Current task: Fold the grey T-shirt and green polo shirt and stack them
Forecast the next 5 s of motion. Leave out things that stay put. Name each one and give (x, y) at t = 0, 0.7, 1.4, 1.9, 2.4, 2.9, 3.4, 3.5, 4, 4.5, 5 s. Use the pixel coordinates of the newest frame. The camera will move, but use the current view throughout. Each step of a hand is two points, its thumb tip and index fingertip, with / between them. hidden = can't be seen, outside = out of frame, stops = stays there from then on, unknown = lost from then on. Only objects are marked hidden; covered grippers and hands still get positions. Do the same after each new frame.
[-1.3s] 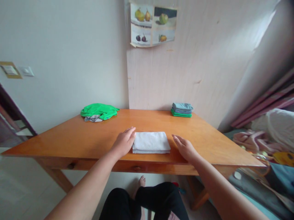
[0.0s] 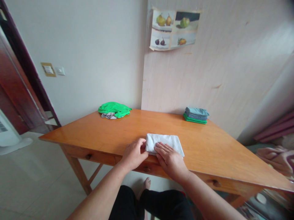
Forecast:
left hand: (145, 153)/(147, 144) (156, 144)/(154, 135) (162, 148)/(161, 136) (161, 149)/(160, 139) (161, 148)/(159, 137) (160, 136)/(157, 128) (164, 144)/(160, 135) (164, 144)/(162, 135) (164, 146)/(163, 137) (153, 138)/(154, 131) (139, 137)/(141, 132)
right hand: (159, 155)/(153, 149) (174, 137)/(170, 137) (160, 142)/(162, 136) unknown

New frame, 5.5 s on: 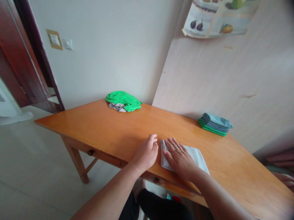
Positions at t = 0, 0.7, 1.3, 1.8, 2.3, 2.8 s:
light grey shirt: (184, 159) (184, 159) (184, 159) (184, 159) (191, 174) (227, 201)
left hand: (155, 143)/(157, 136) (181, 147)/(178, 140) (181, 158)/(177, 144) (182, 150)/(175, 140) (189, 167)/(181, 153) (208, 169)/(195, 157)
right hand: (165, 154)/(165, 142) (184, 144)/(182, 140) (180, 150)/(180, 143) (211, 178)/(198, 182) (197, 197)/(183, 194) (226, 209)/(219, 209)

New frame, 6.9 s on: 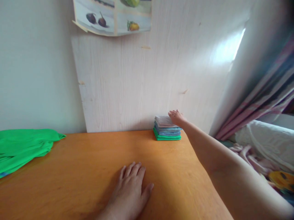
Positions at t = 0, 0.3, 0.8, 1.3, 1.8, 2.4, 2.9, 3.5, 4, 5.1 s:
light grey shirt: (167, 120) (167, 120) (167, 120) (167, 120) (167, 120) (167, 120) (167, 120) (167, 121) (169, 110) outside
left hand: (151, 184)/(145, 169) (151, 183)/(145, 169) (151, 184)/(145, 169) (151, 184)/(145, 169) (150, 184)/(145, 169) (151, 184)/(146, 168) (150, 184)/(145, 169) (151, 184)/(146, 169) (151, 184)/(146, 170) (114, 201)/(113, 192)
right hand: (167, 117)/(166, 116) (163, 120)/(162, 118) (159, 122)/(161, 121) (167, 113)/(167, 114) (188, 120)/(186, 125) (188, 124)/(184, 127) (185, 132)/(184, 132) (171, 127)/(170, 124) (176, 113)/(177, 113) (147, 175)/(147, 184)

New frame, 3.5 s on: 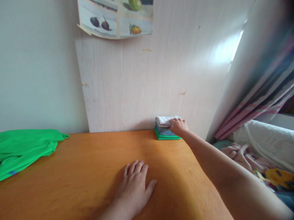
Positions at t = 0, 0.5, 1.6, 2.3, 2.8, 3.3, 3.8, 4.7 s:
light grey shirt: (168, 121) (170, 111) outside outside outside outside (124, 216) (124, 216)
left hand: (154, 180)/(149, 167) (154, 181)/(148, 168) (121, 196)/(118, 188) (123, 207)/(111, 198) (102, 213)/outside outside outside/(28, 214) outside/(63, 212)
right hand: (172, 126)/(170, 123) (176, 113)/(177, 114) (150, 171)/(151, 180) (134, 204)/(147, 194) (158, 188)/(159, 191) unknown

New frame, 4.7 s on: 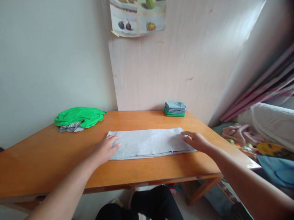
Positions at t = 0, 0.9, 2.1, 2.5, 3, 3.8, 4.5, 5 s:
light grey shirt: (148, 144) (147, 143) (147, 138) (147, 136) (146, 140) stops
left hand: (120, 144)/(120, 139) (122, 157)/(121, 150) (107, 122)/(110, 121) (113, 112)/(113, 115) (117, 118)/(117, 120) (120, 121)/(119, 117) (126, 124)/(125, 122) (128, 121)/(128, 118)
right hand: (182, 138)/(180, 135) (181, 147)/(180, 149) (178, 114)/(176, 113) (174, 110)/(175, 111) (170, 115)/(169, 116) (169, 117)/(169, 113) (162, 121)/(163, 119) (161, 113)/(160, 111)

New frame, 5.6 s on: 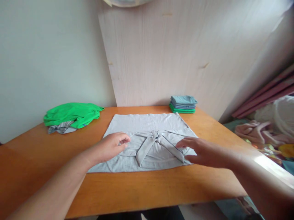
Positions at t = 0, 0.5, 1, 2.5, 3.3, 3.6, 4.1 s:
left hand: (127, 145)/(130, 143) (128, 159)/(131, 150) (122, 144)/(125, 144) (133, 124)/(134, 120) (131, 130)/(134, 127) (132, 141)/(131, 133) (95, 139)/(98, 140)
right hand: (188, 157)/(176, 149) (182, 155)/(178, 156) (170, 117)/(172, 121) (157, 115)/(157, 117) (177, 126)/(174, 126) (182, 135)/(181, 129) (187, 142)/(185, 134)

